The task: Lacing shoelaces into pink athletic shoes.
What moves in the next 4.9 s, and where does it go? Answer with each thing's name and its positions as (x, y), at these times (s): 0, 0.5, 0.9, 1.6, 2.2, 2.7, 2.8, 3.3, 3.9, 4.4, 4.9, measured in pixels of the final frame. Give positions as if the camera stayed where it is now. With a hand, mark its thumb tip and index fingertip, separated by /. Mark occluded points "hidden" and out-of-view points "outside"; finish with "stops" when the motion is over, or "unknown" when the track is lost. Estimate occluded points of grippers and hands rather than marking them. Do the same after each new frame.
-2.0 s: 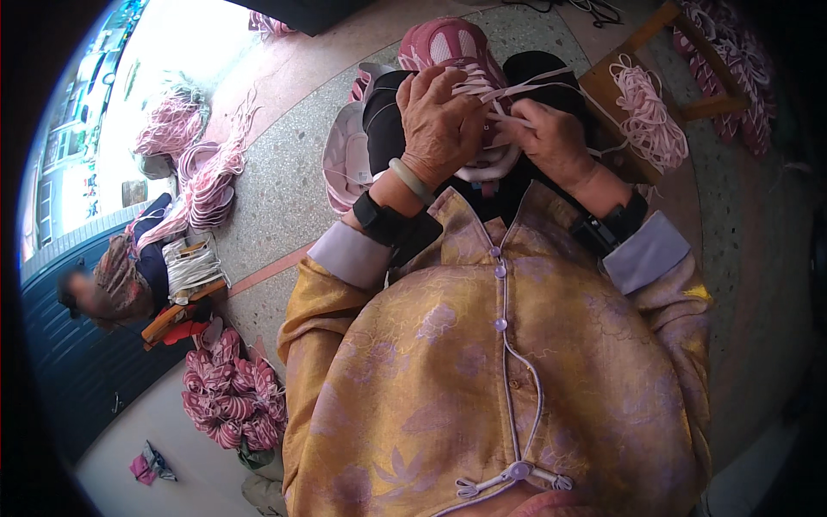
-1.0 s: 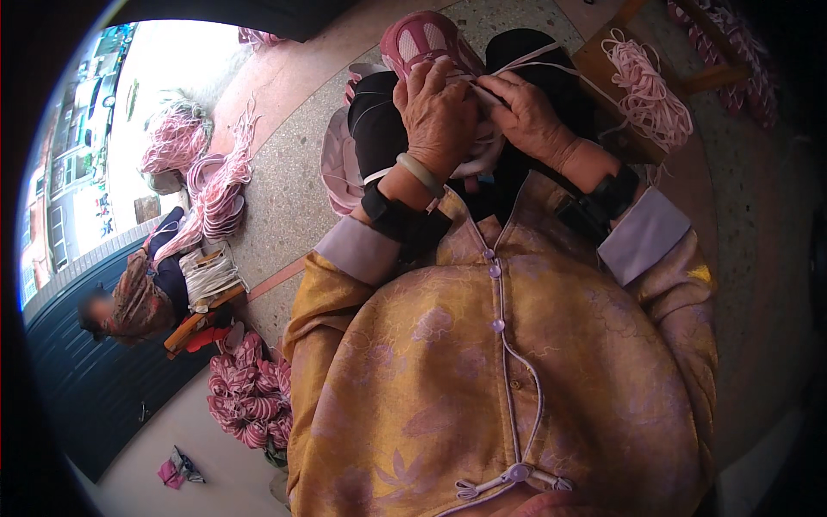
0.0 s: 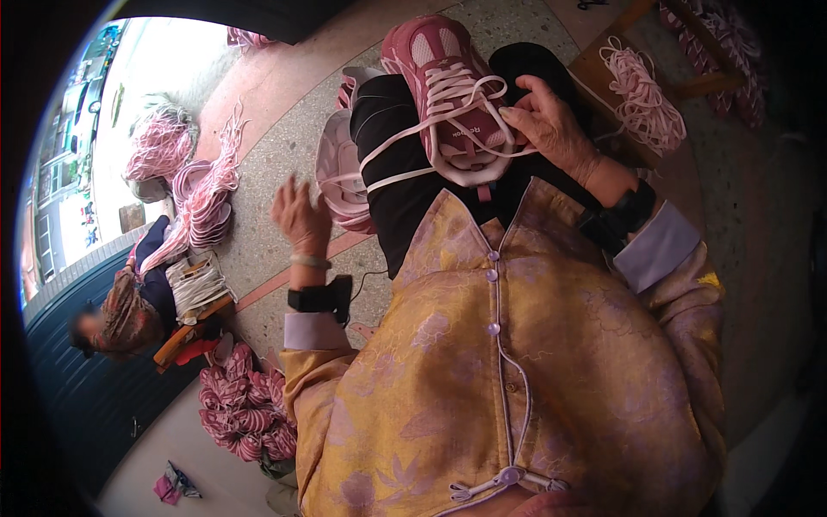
pink athletic shoe upper: (452, 98) (453, 99) (453, 99) (453, 99) (457, 95) (455, 95) (455, 95) (452, 95) (466, 93) stops
pink shoelace: (455, 98) (461, 103) (458, 105) (451, 97) (455, 98) (454, 98) (454, 99) (453, 96) (468, 90) stops
left hand: (319, 198)/(309, 184) (399, 173)/(407, 164) (322, 242)/(324, 239) (357, 137)/(363, 148) (396, 127)/(405, 136) (406, 131)/(410, 145) (405, 132)/(407, 147) (383, 135)/(383, 141) (422, 115)/(424, 118) (443, 106)/(448, 111) (455, 102)/(450, 110)
right hand: (504, 112)/(514, 91) (576, 140)/(578, 132) (674, 121)/(666, 110) (544, 95)/(542, 106) (499, 92)/(499, 97) (495, 95)/(505, 100) (494, 96)/(505, 100) (487, 105)/(495, 102) (515, 103)/(519, 94) (521, 104)/(526, 95) (498, 113)/(503, 103)

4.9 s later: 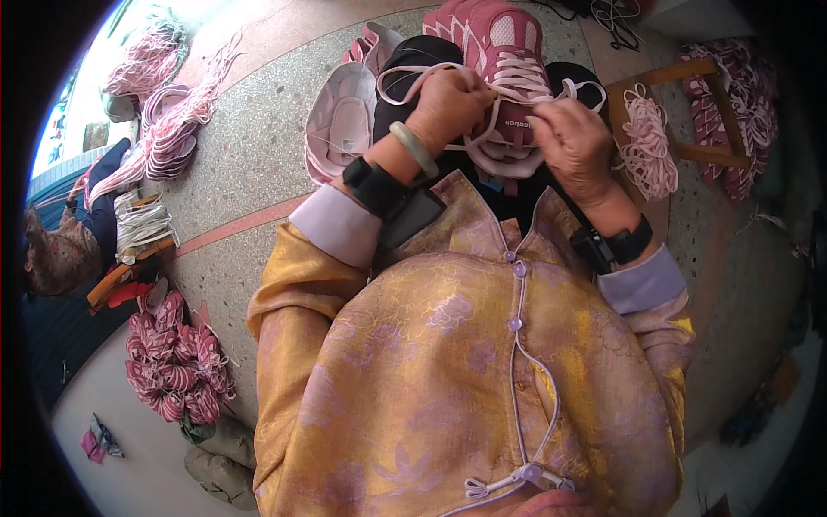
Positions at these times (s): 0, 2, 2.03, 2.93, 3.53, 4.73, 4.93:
pink athletic shoe upper: (514, 88) (500, 83) (501, 83) (499, 90) (506, 90) (504, 73) (504, 73)
pink shoelace: (517, 83) (504, 83) (504, 86) (496, 95) (500, 96) (514, 79) (512, 77)
left hand: (493, 91)/(484, 98) (495, 134)/(493, 121) (481, 138)/(478, 128) (433, 89)/(423, 59) (471, 117)/(464, 73) (308, 108)/(314, 97) (278, 100)/(275, 100)
right hand: (536, 117)/(545, 110) (538, 125)/(540, 105) (539, 127)/(541, 106) (531, 137)/(545, 119) (608, 154)/(610, 149) (687, 173)/(685, 159) (684, 154)/(685, 150)

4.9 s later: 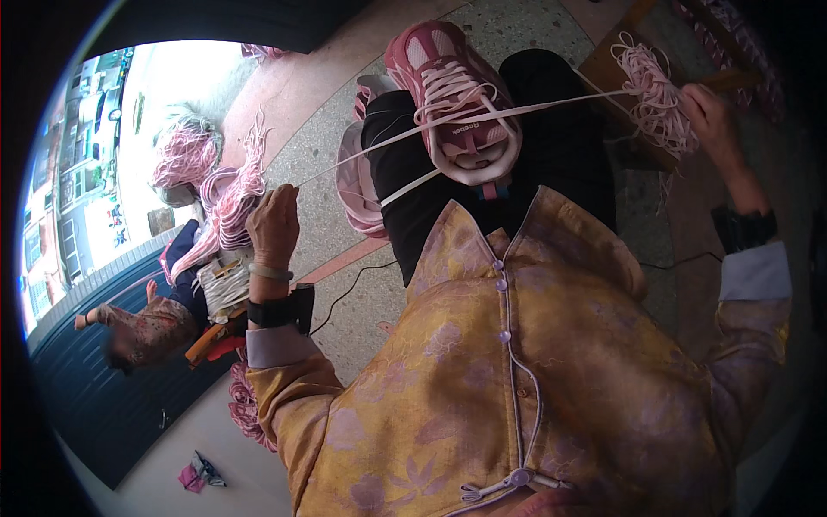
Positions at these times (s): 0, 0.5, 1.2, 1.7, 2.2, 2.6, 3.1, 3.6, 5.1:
pink shoelace: (459, 103) (442, 110) (441, 109) (440, 108) (443, 107) (457, 101) (472, 93) (477, 86) (467, 99)
left hand: (293, 190)/(292, 190) (410, 163)/(412, 176) (389, 128)/(397, 138) (389, 133)/(399, 134) (400, 139)/(406, 144) (408, 137)/(414, 142) (428, 128)/(434, 136) (434, 120)/(444, 127) (446, 139)/(445, 135)
right hand: (684, 94)/(683, 89) (506, 113)/(509, 132) (498, 102)/(491, 98) (492, 100)/(487, 101) (484, 114)/(489, 110) (504, 118)/(503, 104) (509, 129)/(530, 125) (471, 132)/(464, 135) (533, 119)/(548, 117)

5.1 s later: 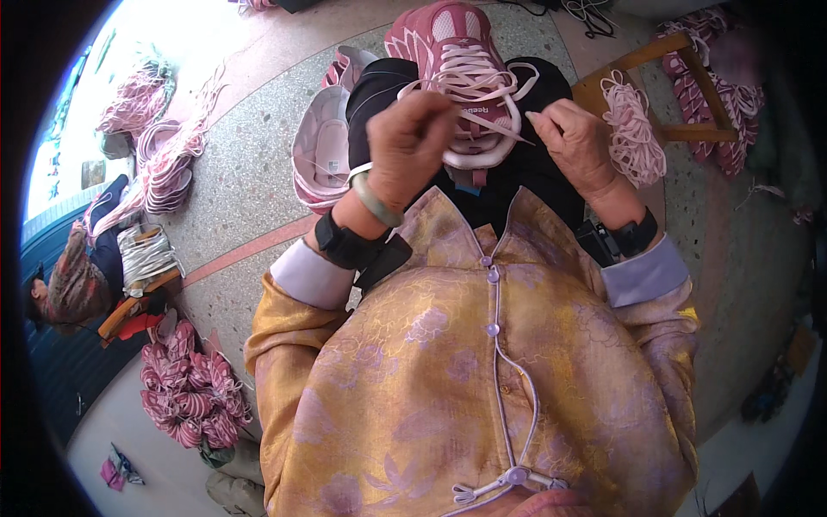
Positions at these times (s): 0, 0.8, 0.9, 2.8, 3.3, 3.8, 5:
pink athletic shoe upper: (320, 145) (320, 145) (320, 145) (320, 145) (320, 145) (320, 145) (292, 119)
left hand: (450, 115)/(451, 110) (494, 103)/(488, 105) (462, 138)/(458, 141) unknown
right hand: (532, 121)/(545, 122) (505, 108)/(505, 108) (506, 117)/(509, 111) (577, 63)/(536, 77) (579, 62)/(537, 76) (588, 70)/(547, 80) (524, 106)/(523, 83)

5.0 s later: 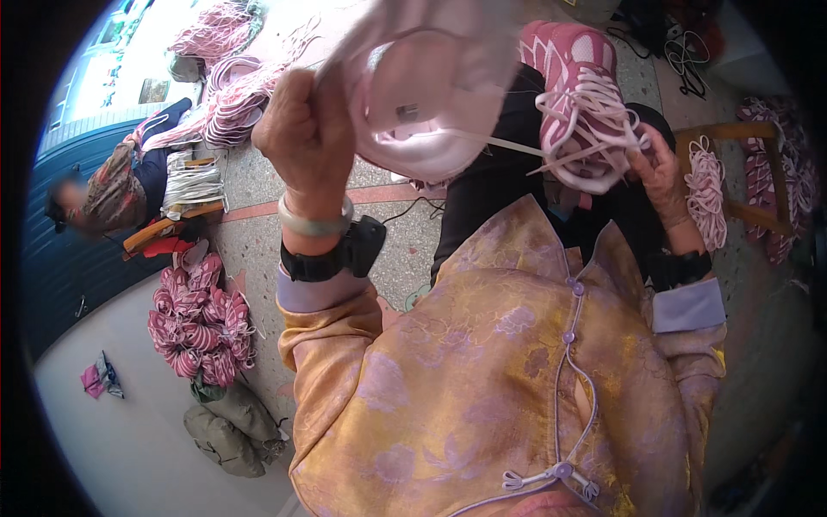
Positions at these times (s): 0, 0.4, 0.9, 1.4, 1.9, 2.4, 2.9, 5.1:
pink athletic shoe upper: (420, 88) (467, 66) (469, 62) (560, 97) (552, 92) (567, 95) (571, 118) (571, 118)
left hand: (337, 66)/(329, 91) (409, 35)/(401, 49) (428, 114)/(454, 120) (593, 193)/(584, 170) (586, 187)/(595, 177) (599, 215)/(599, 202) (499, 95)/(498, 95) (526, 28)/(532, 35)
right hand: (631, 150)/(633, 127) (621, 143)/(626, 123) (608, 139)/(620, 116) (634, 140)/(631, 118) (587, 123)/(600, 87) (592, 142)/(601, 112) (705, 180)/(705, 176) unknown

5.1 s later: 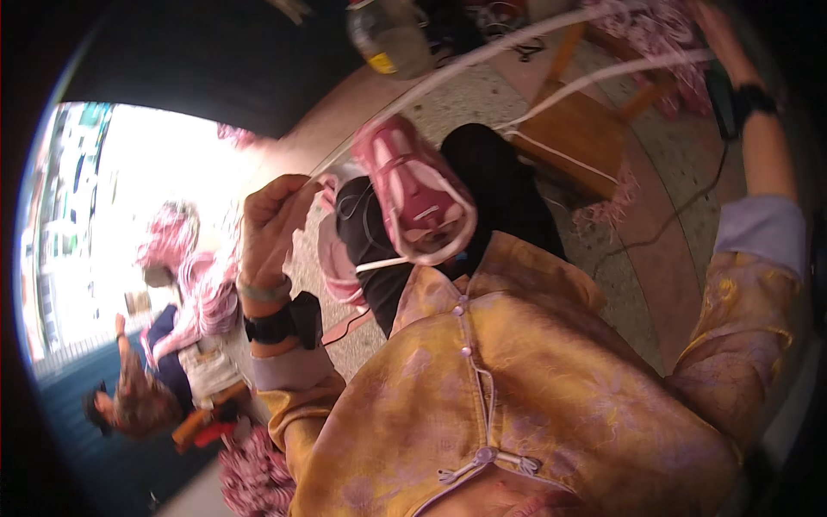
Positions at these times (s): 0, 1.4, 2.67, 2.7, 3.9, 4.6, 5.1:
pink athletic shoe upper: (413, 191) (413, 191) (413, 191) (413, 191) (421, 188) stops
pink shoelace: (446, 71) (389, 143) (442, 128) (440, 130) (403, 156) (412, 163) (409, 162)
left hand: (307, 189)/(317, 185) (307, 190)/(317, 196) (310, 200)/(314, 198) (312, 197)/(316, 196) (384, 167)/(377, 167) (409, 186)/(393, 182) (403, 179)/(395, 167)
right hand: outside (475, 103)/(464, 108) (651, 50)/(656, 52) (647, 51)/(653, 54) (411, 148)/(414, 149) (424, 165)/(430, 167) (420, 166)/(425, 162)

